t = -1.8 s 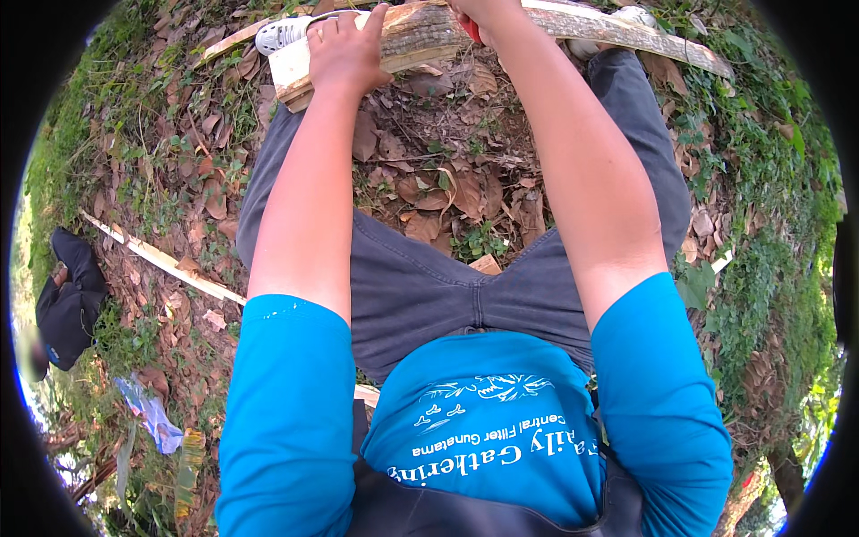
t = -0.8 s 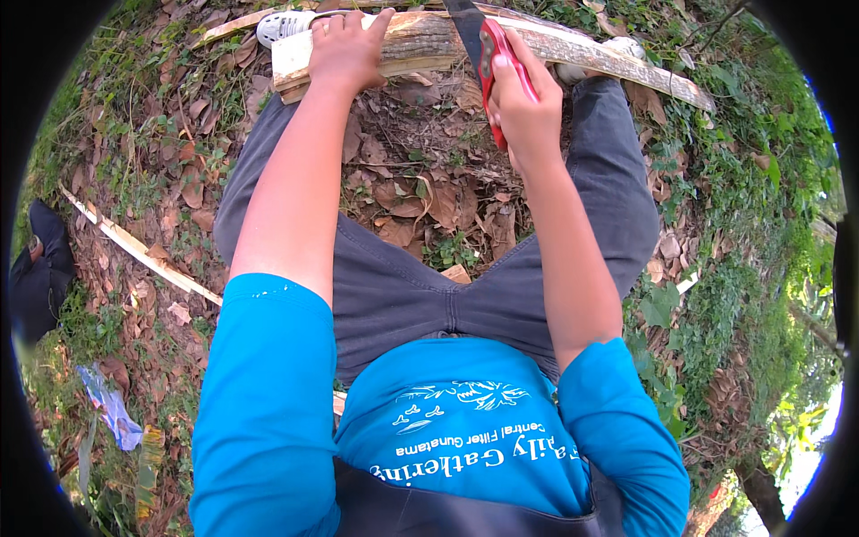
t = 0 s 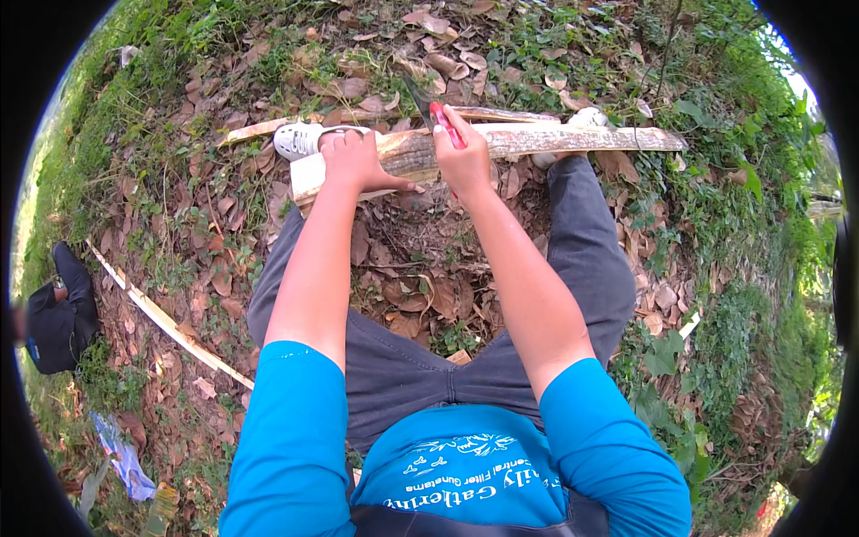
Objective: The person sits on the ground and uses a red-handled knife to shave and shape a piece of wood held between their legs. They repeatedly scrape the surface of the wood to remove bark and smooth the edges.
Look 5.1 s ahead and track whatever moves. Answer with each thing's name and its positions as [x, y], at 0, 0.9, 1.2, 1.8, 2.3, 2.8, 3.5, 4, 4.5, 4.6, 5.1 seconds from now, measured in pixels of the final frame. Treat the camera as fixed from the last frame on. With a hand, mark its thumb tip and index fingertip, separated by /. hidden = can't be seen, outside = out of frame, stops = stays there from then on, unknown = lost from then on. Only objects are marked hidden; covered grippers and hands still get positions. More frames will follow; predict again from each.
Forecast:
red-handled hand saw: [429, 107] [442, 110] [451, 140] [448, 109] [495, 231] [439, 114] [457, 155] [463, 175] [454, 138] [450, 119] [468, 190]
long thick piece of wood with bark: [486, 142] [501, 145] [476, 144] [504, 150] [475, 146] [440, 153] [469, 145] [475, 147] [447, 152] [447, 153] [472, 146]
left hand: [404, 189]/[365, 130] [417, 186]/[380, 139] [410, 184]/[371, 138] [417, 183]/[383, 137] [409, 182]/[375, 137] [410, 183]/[373, 140] [408, 183]/[371, 140] [414, 186]/[374, 142] [413, 183]/[378, 141] [416, 183]/[381, 141] [411, 180]/[371, 136]
right hand: [435, 129]/[445, 109] [456, 127]/[465, 109] [468, 178]/[474, 150] [453, 109]/[461, 98] [518, 286]/[522, 250] [445, 116]/[450, 105] [472, 183]/[476, 157] [478, 214]/[485, 184] [471, 150]/[472, 130] [461, 114]/[463, 99] [485, 241]/[492, 208]

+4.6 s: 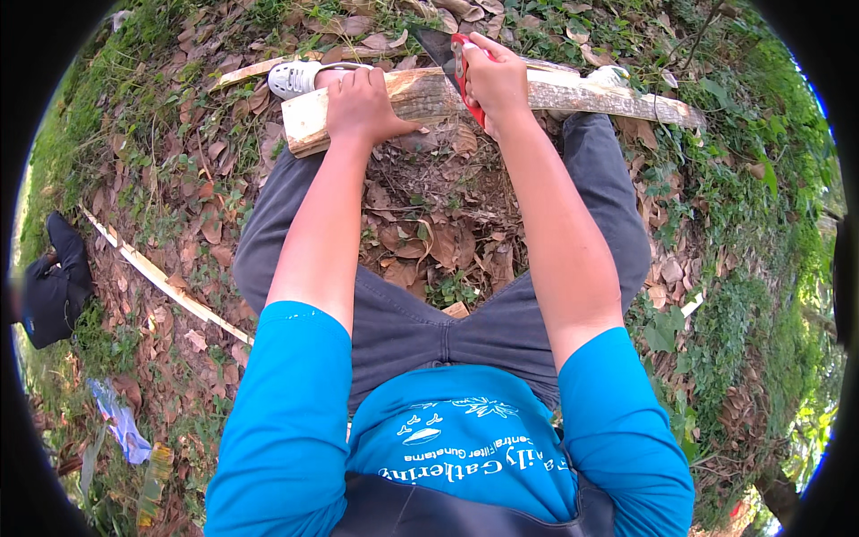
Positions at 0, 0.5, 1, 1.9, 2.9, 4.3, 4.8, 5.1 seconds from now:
red-handled hand saw: [454, 56] [471, 130] [446, 50] [441, 54] [437, 51] [500, 187] [436, 49] [468, 125]
long thick piece of wood with bark: [450, 93] [477, 87] [444, 89] [443, 88] [440, 86] [479, 82] [442, 84] [473, 82]
right hand: [466, 51]/[469, 37] [488, 186]/[497, 151] [456, 58]/[464, 43] [450, 60]/[457, 45] [441, 42]/[443, 35] [529, 246]/[533, 204] [446, 39]/[448, 29] [495, 166]/[498, 133]

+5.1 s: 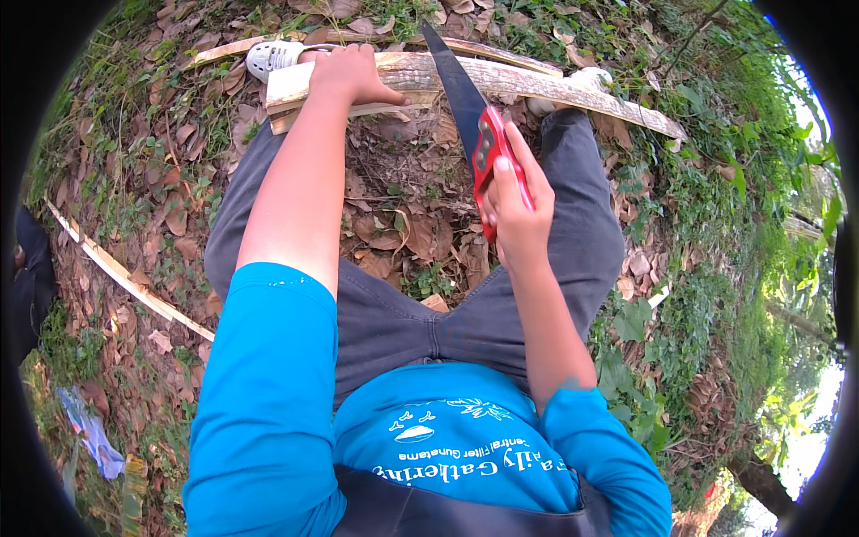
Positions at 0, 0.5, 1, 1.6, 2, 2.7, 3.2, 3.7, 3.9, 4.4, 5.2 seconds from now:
red-handled hand saw: [474, 118] [451, 53] [478, 142] [451, 48] [498, 179] [442, 40] [498, 182] [450, 49] [463, 103] [461, 87] [495, 173]
long thick piece of wood with bark: [470, 75] [441, 75] [466, 75] [441, 72] [475, 75] [433, 73] [467, 73] [439, 75] [465, 75] [436, 74] [470, 73]
right hand: [498, 162]/[502, 129] [466, 67]/[474, 46] [506, 190]/[513, 154] [463, 34]/[449, 22] [522, 239]/[526, 200] [451, 39]/[452, 26] [534, 242]/[534, 199] [457, 44]/[459, 30] [476, 146]/[484, 118] [477, 95]/[480, 74] [525, 229]/[527, 189]

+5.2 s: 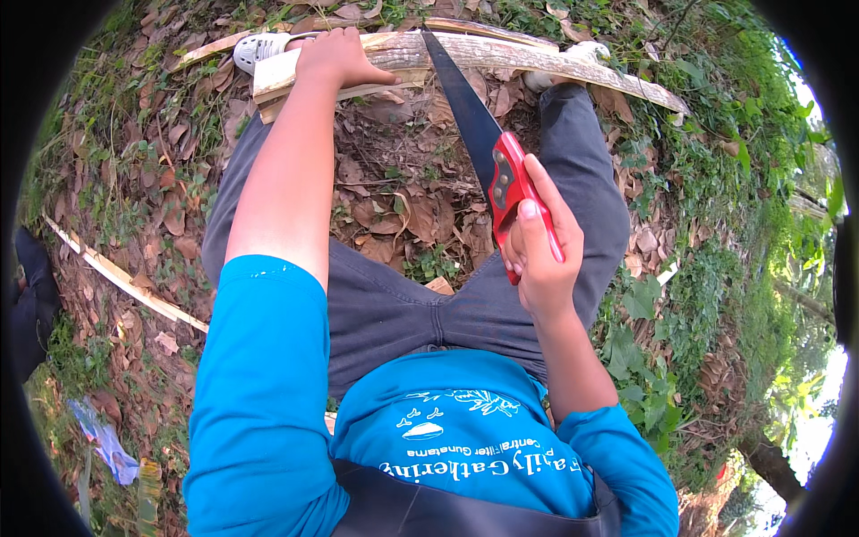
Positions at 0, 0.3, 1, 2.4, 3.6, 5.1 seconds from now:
red-handled hand saw: [489, 145] [444, 33] [486, 127] [446, 39] [457, 73] [486, 106]
long thick piece of wood with bark: [459, 50] [435, 53] [459, 51] [433, 54] [462, 50] [437, 46]
left hand: [388, 82]/[346, 36] [394, 84]/[353, 37] [389, 84]/[346, 35] [389, 82]/[346, 36] [347, 92]/[369, 32] [366, 88]/[364, 38]
right hand: [524, 201]/[523, 160] [454, 22]/[450, 11] [523, 175]/[521, 138] [454, 6]/[440, 1] [472, 106]/[473, 79] [501, 167]/[506, 129]

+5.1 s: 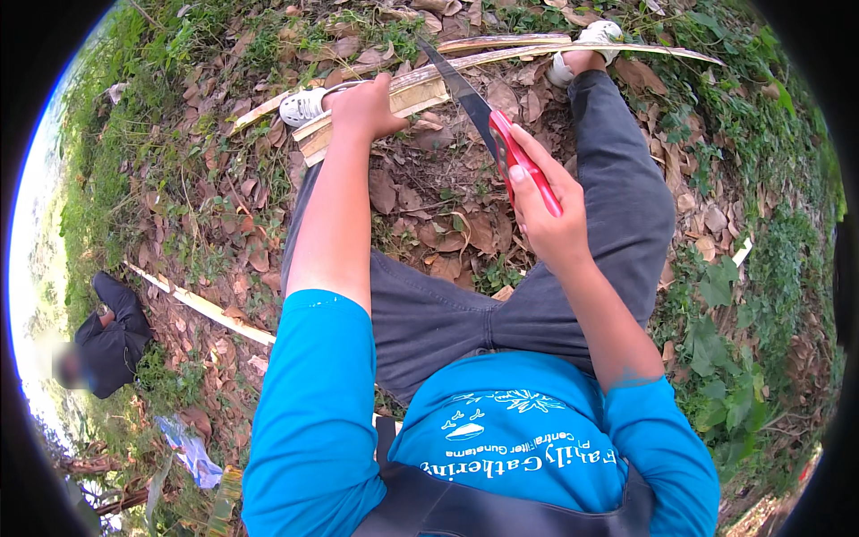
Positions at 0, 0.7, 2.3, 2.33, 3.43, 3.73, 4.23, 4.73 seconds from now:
red-handled hand saw: [486, 118] [432, 40] [465, 72] [463, 69] [446, 55] [456, 67] [456, 59] [465, 59]
long thick piece of wood with bark: [450, 70] [438, 78] [473, 70] [476, 66] [481, 70] [483, 75] [486, 68] [495, 69]
right hand: [513, 170]/[512, 133] [436, 46]/[439, 27] [489, 110]/[484, 82] [486, 107]/[481, 81] [461, 76]/[457, 55] [480, 113]/[477, 83] [473, 93]/[470, 66] [493, 88]/[486, 62]

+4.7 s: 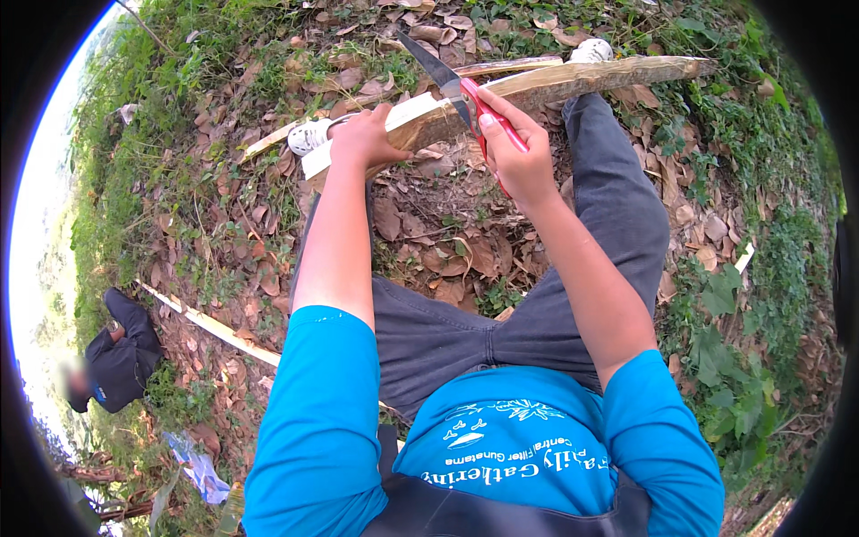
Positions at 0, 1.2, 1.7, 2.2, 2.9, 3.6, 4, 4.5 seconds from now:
red-handled hand saw: [456, 91] [512, 180] [517, 152] [488, 152] [450, 98] [440, 89] [468, 140] [472, 151]
long thick piece of wood with bark: [490, 97] [483, 98] [484, 99] [484, 99] [488, 92] [473, 91] stops
right hand: [483, 118]/[476, 93] [548, 235]/[539, 201] [556, 223]/[548, 181] [517, 200]/[510, 167] [473, 130]/[477, 101] [460, 129]/[462, 99] [492, 186]/[495, 149] [488, 210]/[496, 169]

